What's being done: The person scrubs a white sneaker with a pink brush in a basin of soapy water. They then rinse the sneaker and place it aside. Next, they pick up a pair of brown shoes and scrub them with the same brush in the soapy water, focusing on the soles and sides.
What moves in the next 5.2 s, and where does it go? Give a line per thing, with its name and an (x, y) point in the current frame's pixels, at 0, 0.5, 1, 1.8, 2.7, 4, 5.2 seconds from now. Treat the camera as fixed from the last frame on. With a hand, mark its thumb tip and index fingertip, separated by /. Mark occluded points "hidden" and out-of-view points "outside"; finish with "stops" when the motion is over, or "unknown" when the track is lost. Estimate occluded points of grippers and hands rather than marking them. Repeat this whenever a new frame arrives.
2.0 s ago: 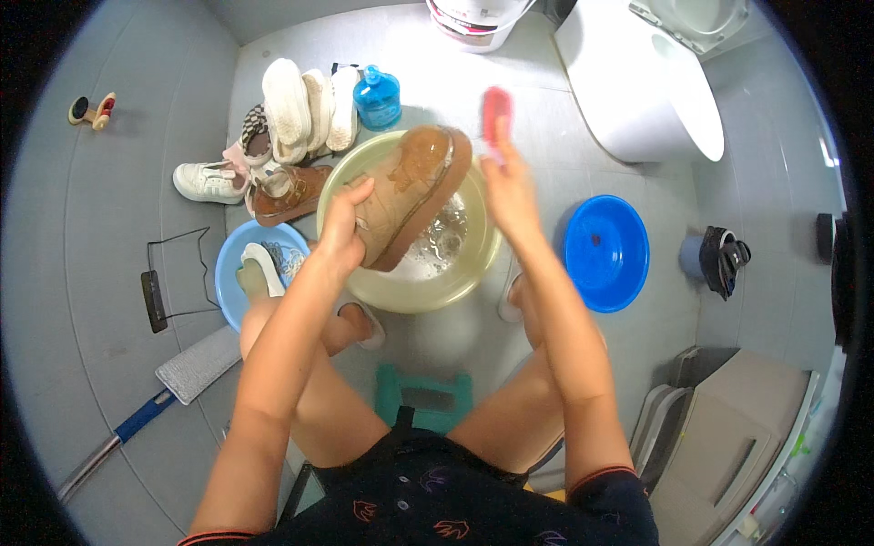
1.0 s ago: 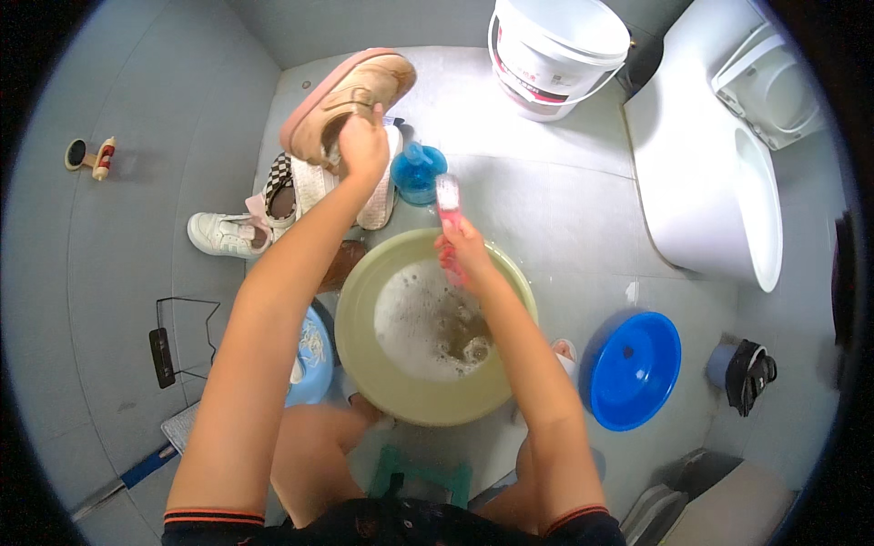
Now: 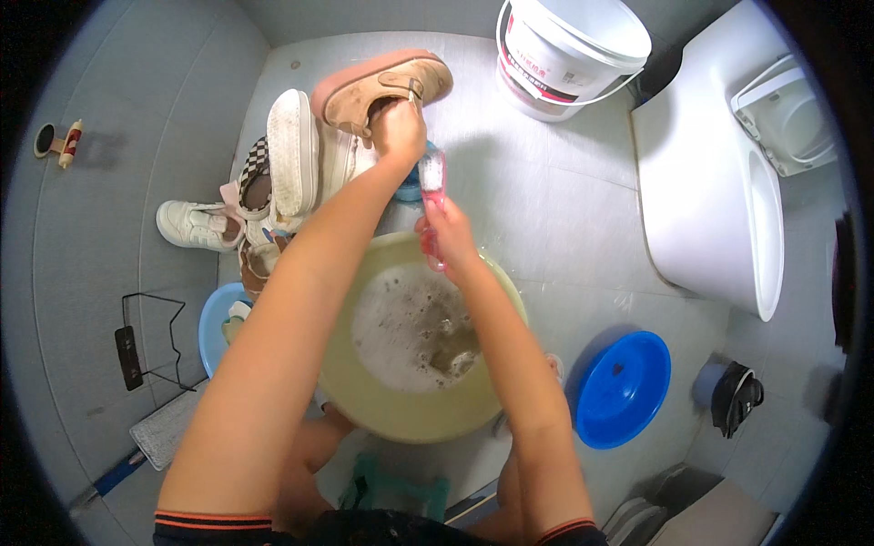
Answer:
brown suede shoe with buckle: (380, 89) (354, 126) (419, 387) (374, 392) (376, 399) (429, 412) (454, 385)
pink scrub brush: (433, 199) (513, 282) (587, 373) (495, 412) (541, 459) (606, 430) (423, 453)
left hand: (417, 104)/(408, 116) (355, 127)/(354, 115) (389, 396)/(401, 351) (395, 422)/(406, 376) (428, 478)/(423, 443) (418, 440)/(432, 396) (342, 348)/(404, 346)
right hand: (430, 201)/(422, 203) (503, 309)/(494, 286) (558, 425)/(586, 388) (488, 467)/(484, 427) (552, 496)/(549, 473) (580, 475)/(592, 446) (428, 489)/(427, 469)

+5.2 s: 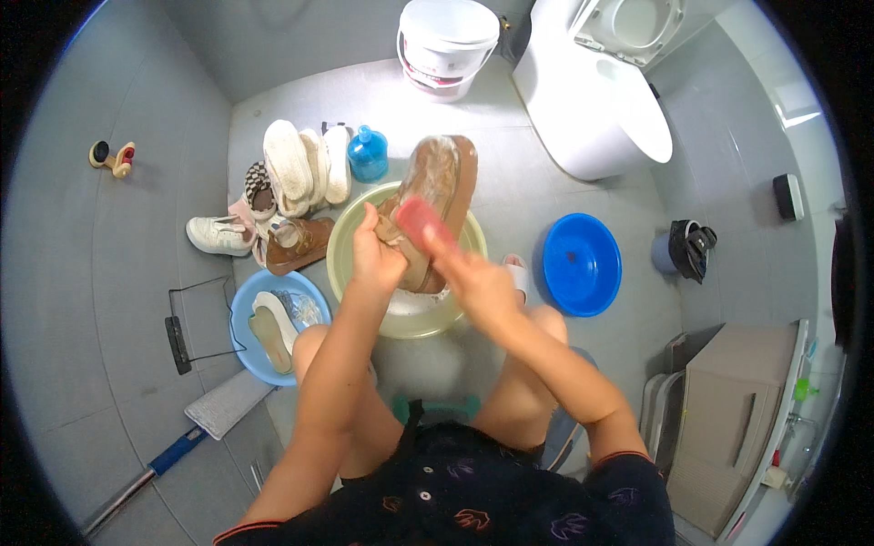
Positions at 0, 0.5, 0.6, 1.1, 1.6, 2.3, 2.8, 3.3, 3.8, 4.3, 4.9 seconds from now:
brown suede shoe with buckle: (430, 205) (427, 214) (415, 193) (421, 189) (426, 194) (421, 189) (421, 189) (417, 211) (407, 195) (423, 214) (440, 227)
pink scrub brush: (426, 228) (446, 173) (421, 247) (437, 208) (453, 149) (458, 165) (424, 194) (452, 206) (433, 208) (426, 216) (415, 220)
left hand: (370, 202)/(400, 193) (373, 206)/(402, 196) (361, 204)/(387, 192) (372, 201)/(399, 192) (378, 199)/(406, 190) (361, 190)/(411, 181) (371, 192)/(425, 182) (389, 199)/(433, 195) (444, 242)/(440, 223) (438, 255)/(442, 242) (451, 264)/(460, 254)
right hand: (441, 269)/(431, 234) (443, 220)/(447, 180) (427, 276)/(425, 238) (440, 245)/(445, 207) (459, 187)/(459, 147) (456, 214)/(452, 172) (441, 241)/(428, 201) (464, 248)/(454, 214) (462, 243)/(437, 210) (457, 249)/(433, 220) (454, 243)/(423, 223)

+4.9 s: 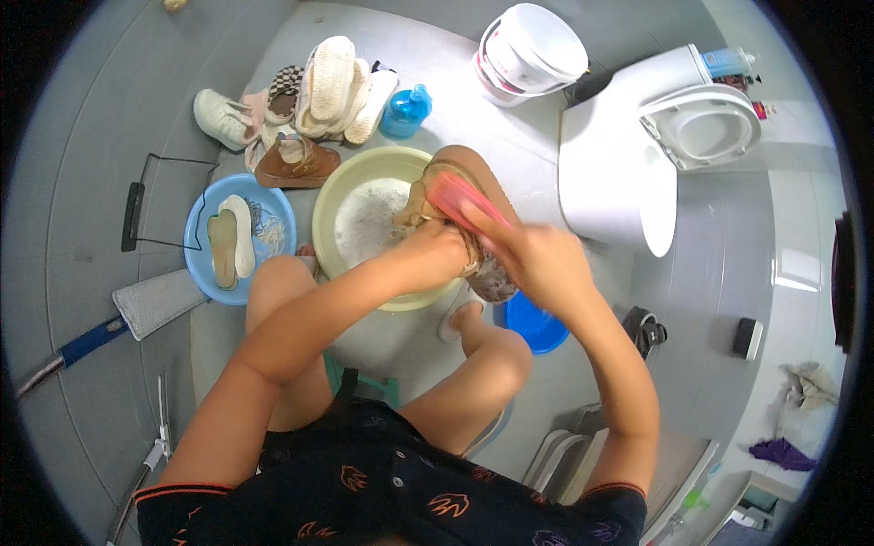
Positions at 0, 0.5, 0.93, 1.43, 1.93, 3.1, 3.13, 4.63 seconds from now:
brown suede shoe with buckle: (468, 218) (482, 236) (489, 235) (489, 233) (468, 231) (372, 176) (373, 175) (433, 210)
pink scrub brush: (464, 203) (463, 176) (480, 148) (490, 145) (492, 163) (417, 229) (423, 224) (479, 181)
left hand: (462, 257)/(473, 252) (467, 260)/(481, 256) (462, 257)/(479, 247) (454, 276)/(460, 275) (450, 254)/(459, 238) (356, 141)/(371, 151) (357, 140)/(373, 150) (410, 150)/(434, 161)
right hand: (489, 243)/(471, 211) (487, 217)/(471, 186) (502, 181)/(496, 152) (544, 212)/(505, 181) (491, 227)/(481, 198) (413, 248)/(422, 224) (419, 245)/(429, 220) (449, 219)/(469, 186)

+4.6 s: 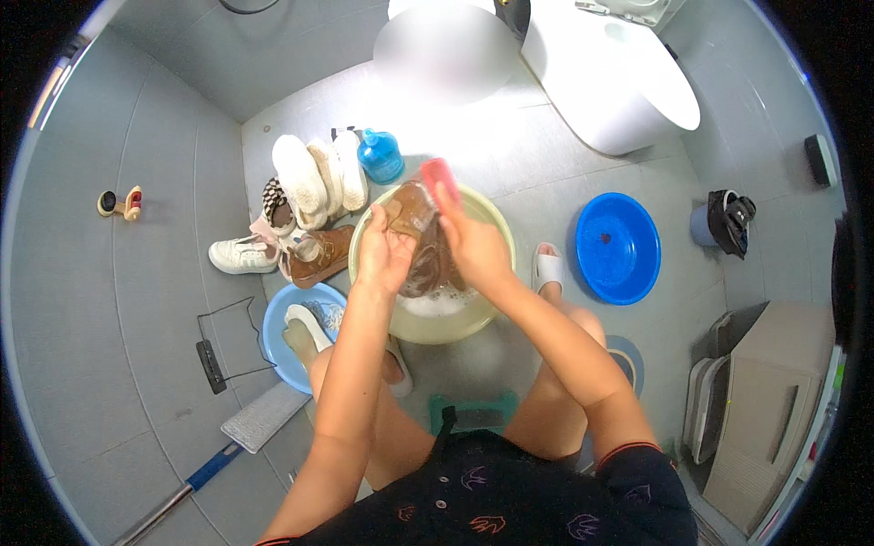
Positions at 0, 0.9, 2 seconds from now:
brown suede shoe with buckle: (425, 239) (411, 211) (431, 228)
pink scrub brush: (441, 188) (425, 225) (456, 165)
left hand: (368, 204)/(398, 197) (367, 195)/(417, 192) (392, 206)/(422, 204)
right hand: (438, 240)/(434, 200) (449, 258)/(436, 216) (470, 210)/(462, 172)

